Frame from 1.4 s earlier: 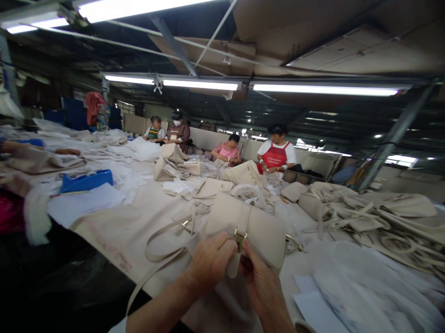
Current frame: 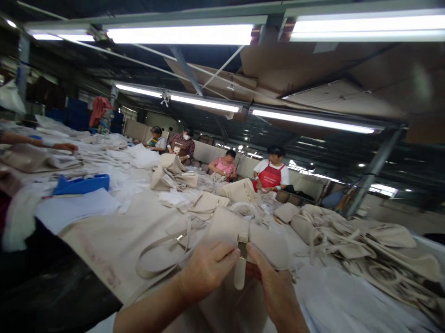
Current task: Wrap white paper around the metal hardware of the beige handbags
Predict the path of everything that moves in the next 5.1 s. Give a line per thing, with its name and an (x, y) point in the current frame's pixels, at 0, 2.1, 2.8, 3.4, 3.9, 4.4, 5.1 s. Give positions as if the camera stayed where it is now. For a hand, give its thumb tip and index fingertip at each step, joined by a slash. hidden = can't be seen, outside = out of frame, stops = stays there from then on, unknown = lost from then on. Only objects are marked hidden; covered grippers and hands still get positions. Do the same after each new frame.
beige handbag with gold clasp: (246, 242) (244, 247) (243, 248) (243, 250) (245, 245) (245, 230) (247, 231)
left hand: (235, 260)/(241, 254) (224, 265)/(226, 265) (223, 265)/(224, 263) (222, 269)/(223, 266) (214, 280)/(214, 290) (227, 248)/(237, 227) (232, 230)/(243, 232)

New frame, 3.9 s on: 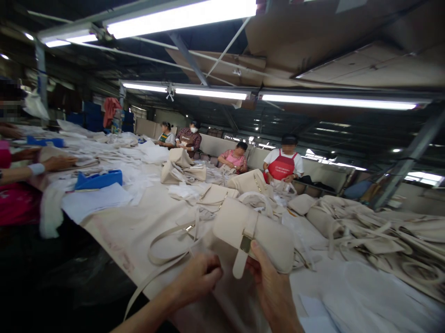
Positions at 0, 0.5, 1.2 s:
beige handbag with gold clasp: (252, 237) (251, 221) (252, 221)
left hand: (219, 271)/(219, 280) (231, 239)/(242, 218) (234, 220)/(247, 223)
right hand: (251, 244)/(256, 235) (263, 218)/(263, 216) (256, 219)/(259, 210)

